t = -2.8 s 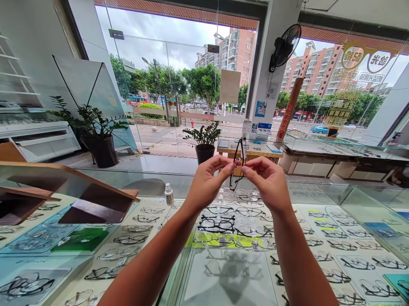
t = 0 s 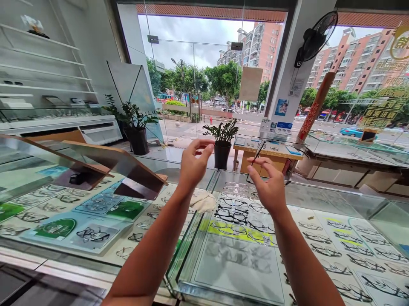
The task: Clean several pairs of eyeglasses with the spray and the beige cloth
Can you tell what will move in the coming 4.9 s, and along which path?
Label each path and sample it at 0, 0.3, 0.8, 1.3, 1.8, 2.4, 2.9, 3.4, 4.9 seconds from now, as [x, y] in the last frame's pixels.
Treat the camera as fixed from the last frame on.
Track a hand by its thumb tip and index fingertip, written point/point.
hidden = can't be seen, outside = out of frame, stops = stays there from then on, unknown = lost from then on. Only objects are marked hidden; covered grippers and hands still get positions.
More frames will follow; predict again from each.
black-framed eyeglasses: [254, 162] [254, 162] [255, 164] [255, 165] [245, 168] [262, 159] stops
small white spray bottle: [193, 181] [193, 181] [196, 169] [225, 158] [229, 159] [227, 154] [225, 151] [200, 166] [197, 174]
left hand: [212, 148]/[214, 146] [194, 175]/[186, 166] [206, 171]/[203, 169] [214, 140]/[227, 168] [232, 149]/[228, 173] [246, 161]/[235, 182] [227, 149]/[227, 163] [201, 174]/[201, 170] [200, 203]/[201, 199]
right hand: [250, 167]/[247, 162] [252, 166]/[248, 166] [255, 164]/[249, 165] [255, 164]/[248, 168] [244, 167]/[239, 174] [263, 157]/[258, 161] [265, 157]/[259, 161] [265, 157]/[259, 161] [262, 159]/[259, 163]

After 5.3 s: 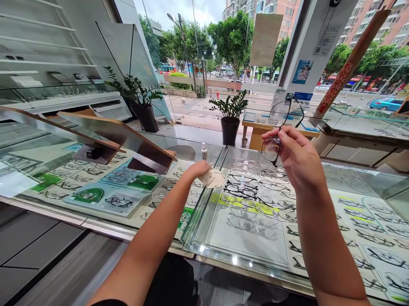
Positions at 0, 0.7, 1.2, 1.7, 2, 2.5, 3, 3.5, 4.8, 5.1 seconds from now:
black-framed eyeglasses: [279, 131] [276, 135] [264, 141] [256, 142] [256, 141] [256, 143] [254, 145] stops
beige cloth: [219, 174] [229, 155] hidden hidden [241, 103] [254, 104] [256, 111] [252, 110] hidden hidden
right hand: [277, 132]/[273, 138] [279, 134]/[271, 139] [264, 137]/[259, 145] [255, 141]/[250, 149] [254, 141]/[250, 149] [255, 142]/[250, 151] [250, 148]/[245, 152] [254, 145]/[251, 148] [258, 145]/[254, 151] [255, 147]/[253, 151]

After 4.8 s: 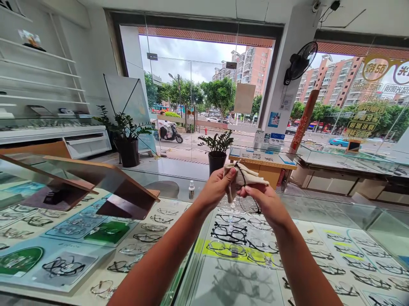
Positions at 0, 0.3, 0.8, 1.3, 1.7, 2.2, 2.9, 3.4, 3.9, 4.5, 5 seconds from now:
black-framed eyeglasses: [244, 187] [243, 187] [245, 185] [262, 189] [254, 207] [248, 174] [251, 172] [250, 175] [250, 175] [248, 175] [246, 176]
beige cloth: [242, 178] [241, 177] [242, 176] [237, 189] [237, 225] [245, 198] [253, 197] [251, 196] [250, 198] [245, 200] [241, 201]
left hand: [239, 171]/[241, 180] [245, 178]/[243, 177] [239, 167]/[241, 178] [234, 170]/[239, 183] [246, 200]/[240, 215] [246, 185]/[249, 187] [251, 188]/[253, 187] [250, 186]/[251, 188] [251, 183]/[251, 186] [248, 183]/[247, 186] [247, 192]/[247, 187]
right hand: [245, 187]/[242, 191] [243, 188]/[241, 191] [246, 184]/[242, 190] [263, 199]/[258, 204] [268, 212]/[258, 217] [254, 179]/[252, 179] [254, 173]/[253, 176] [252, 174]/[251, 176] [253, 174]/[251, 176] [250, 175]/[248, 176] [248, 177]/[246, 180]

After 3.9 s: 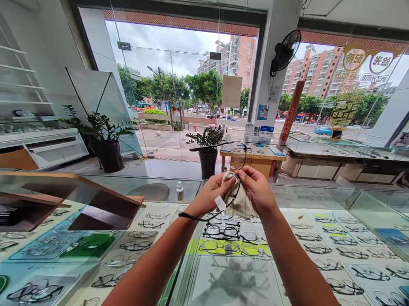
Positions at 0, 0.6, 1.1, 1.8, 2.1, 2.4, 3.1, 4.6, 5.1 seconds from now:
black-framed eyeglasses: [236, 173] [234, 173] [232, 175] [233, 173] [238, 172] [244, 174] [239, 194] [239, 172] [239, 172]
beige cloth: [238, 197] [233, 199] [229, 201] [232, 198] [236, 195] [221, 183] [219, 221] [235, 194] [235, 197]
left hand: [238, 181]/[239, 184] [235, 182]/[235, 184] [234, 191]/[235, 186] [237, 183]/[239, 178] [231, 180]/[234, 184] [215, 170]/[218, 175] [218, 193]/[223, 209] [235, 183]/[235, 186] [232, 179]/[233, 187]
right hand: [239, 172]/[238, 173] [236, 173]/[234, 174] [234, 176]/[232, 178] [235, 173]/[235, 175] [239, 170]/[238, 172] [242, 171]/[241, 173] [245, 201]/[231, 204] [241, 172]/[239, 172] [240, 171]/[238, 173]

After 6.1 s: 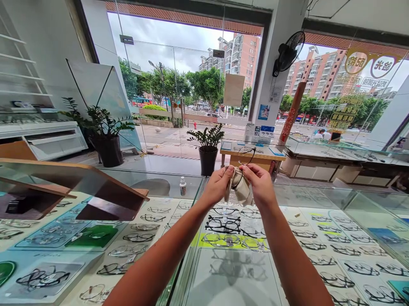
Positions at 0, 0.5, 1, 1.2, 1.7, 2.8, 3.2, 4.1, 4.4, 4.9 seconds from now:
black-framed eyeglasses: [242, 167] [249, 162] [222, 179] [227, 178] [232, 178] [232, 183] [233, 182] [248, 172] [246, 173] [240, 174]
beige cloth: [238, 185] [230, 186] [218, 185] [220, 174] [223, 175] [225, 178] [223, 180] [202, 175] [201, 177] [222, 171]
left hand: [235, 166]/[235, 179] [229, 165]/[232, 177] [225, 169]/[225, 177] [226, 165]/[224, 172] [229, 168]/[228, 168] [233, 170]/[229, 174] [232, 180]/[230, 179] [209, 165]/[201, 174] [210, 167]/[202, 174] [211, 152]/[219, 163]
right hand: [243, 165]/[241, 168] [246, 171]/[241, 170] [228, 183]/[223, 182] [231, 179]/[230, 182] [229, 177]/[231, 182] [229, 180]/[230, 185] [232, 180]/[232, 184] [250, 169]/[247, 173] [248, 169]/[245, 174] [239, 172]/[237, 177]

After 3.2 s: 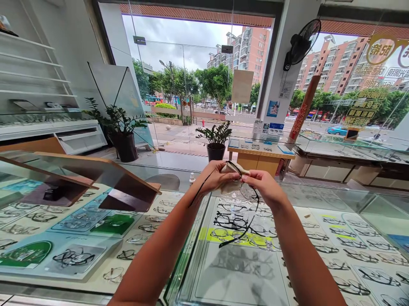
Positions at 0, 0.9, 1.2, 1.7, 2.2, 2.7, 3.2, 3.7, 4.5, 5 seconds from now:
black-framed eyeglasses: [242, 178] [257, 170] [256, 170] [250, 171] [251, 170] [244, 174] [242, 175] [240, 180] [249, 177] [257, 170]
beige cloth: [231, 177] [211, 172] [210, 173] [231, 168] [227, 167] [235, 167] [233, 170] [231, 176] [226, 177] [204, 187]
left hand: [242, 177]/[238, 175] [218, 161]/[209, 170] [219, 164]/[211, 170] [220, 148]/[228, 159] [229, 159]/[232, 153] [239, 163]/[235, 157] [240, 173]/[237, 170] [241, 174]/[237, 172] [230, 170]/[229, 172] [211, 187]/[209, 184]
right hand: [241, 177]/[241, 181] [260, 166]/[257, 170] [258, 166]/[255, 171] [249, 168]/[246, 174] [252, 166]/[251, 170] [245, 170]/[246, 176] [244, 172]/[244, 178] [238, 177]/[242, 183] [249, 174]/[249, 179] [260, 166]/[257, 171]

